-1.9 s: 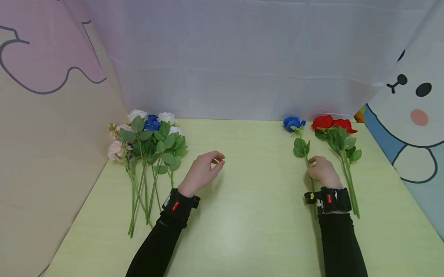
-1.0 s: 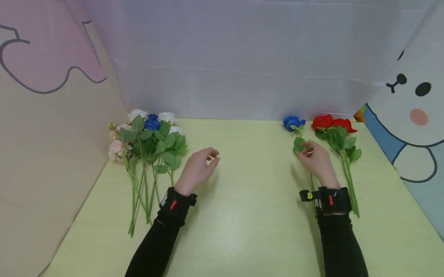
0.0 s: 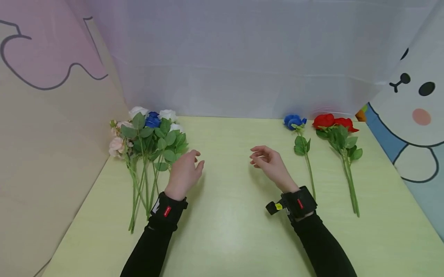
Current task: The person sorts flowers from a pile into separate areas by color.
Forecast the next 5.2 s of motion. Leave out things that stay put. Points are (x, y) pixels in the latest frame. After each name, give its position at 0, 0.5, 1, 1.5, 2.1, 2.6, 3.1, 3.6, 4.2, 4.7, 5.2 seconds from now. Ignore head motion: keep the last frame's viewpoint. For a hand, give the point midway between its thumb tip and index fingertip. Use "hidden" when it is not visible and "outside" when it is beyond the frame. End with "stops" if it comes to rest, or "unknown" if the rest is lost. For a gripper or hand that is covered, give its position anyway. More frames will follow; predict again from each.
white rose: (172, 160) (172, 160) (172, 160) (172, 160) (175, 162) (184, 162) (190, 159) (204, 154) (218, 139) (226, 132) (228, 134)
left hand: (200, 159) (180, 169) (173, 182) (170, 188) (172, 189) (177, 188) (190, 180) (205, 172) (220, 160) (230, 154) (232, 156)
right hand: (251, 153) (232, 160) (212, 163) (201, 167) (206, 167) (212, 164) (221, 161) (232, 156) (239, 163) (233, 171) (227, 177)

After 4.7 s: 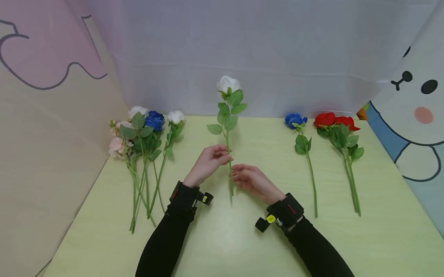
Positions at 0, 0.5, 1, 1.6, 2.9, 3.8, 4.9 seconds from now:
white rose: (227, 132) (229, 134) (231, 137) (243, 142) (264, 151) stops
right hand: (234, 171) (228, 177) (228, 179) (241, 181) (266, 184) (263, 178) (264, 178)

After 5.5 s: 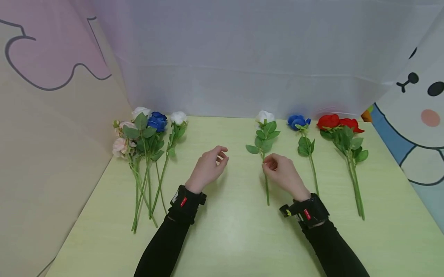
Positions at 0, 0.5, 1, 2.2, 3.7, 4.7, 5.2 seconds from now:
white rose: (167, 156) (167, 156) (167, 156) (167, 156) (180, 154) (195, 137) (217, 134)
left hand: (228, 155) (222, 156) (201, 161) (162, 171) (176, 169) (196, 154) (219, 151)
right hand: (262, 165) (257, 158) (242, 152) (212, 160) (213, 161) (222, 163) (235, 164)

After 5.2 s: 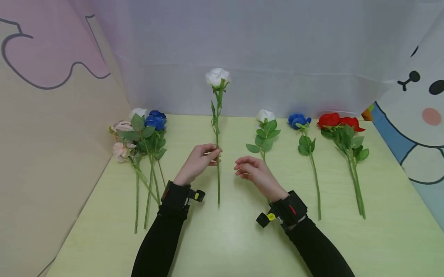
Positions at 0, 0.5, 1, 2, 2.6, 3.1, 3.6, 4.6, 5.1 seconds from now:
white rose: (217, 133) (220, 134) (219, 133) (223, 137) (225, 140) (231, 143) (252, 141) (264, 150) (264, 150)
left hand: (220, 151) (224, 153) (225, 153) (229, 155) (229, 154) (225, 153) (217, 153) (218, 156) (219, 157)
right hand: (236, 163) (236, 166) (229, 173) (224, 185) (226, 183) (235, 184) (258, 181) (274, 185) (268, 175)

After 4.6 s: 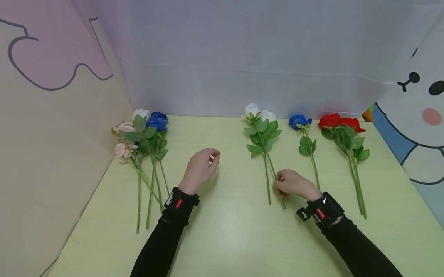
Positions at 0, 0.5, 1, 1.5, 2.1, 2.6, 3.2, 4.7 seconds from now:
left hand: (219, 156) (220, 157) (221, 159) (223, 160) (223, 160) (223, 160) (214, 160) (153, 170)
right hand: (275, 185) (269, 175) (269, 177) (266, 177) (262, 168) (253, 163) (242, 159) (194, 165)

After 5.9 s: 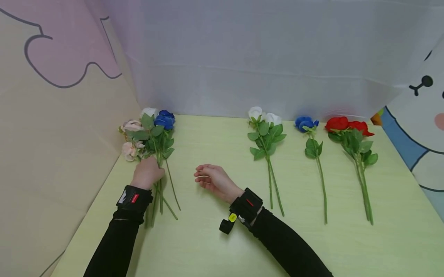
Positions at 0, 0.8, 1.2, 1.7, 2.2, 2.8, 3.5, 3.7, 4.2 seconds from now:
white rose: (157, 154) (155, 151) (155, 146) (175, 139) (202, 136) (223, 139) (245, 151) (253, 152) (267, 152)
left hand: (157, 171) (159, 163) (161, 159) (182, 154) (208, 153) (227, 157) (247, 168) (255, 169) (268, 169)
right hand: (196, 171) (202, 169) (208, 168) (222, 165) (241, 164) (255, 160) (273, 153) (277, 152) (284, 150)

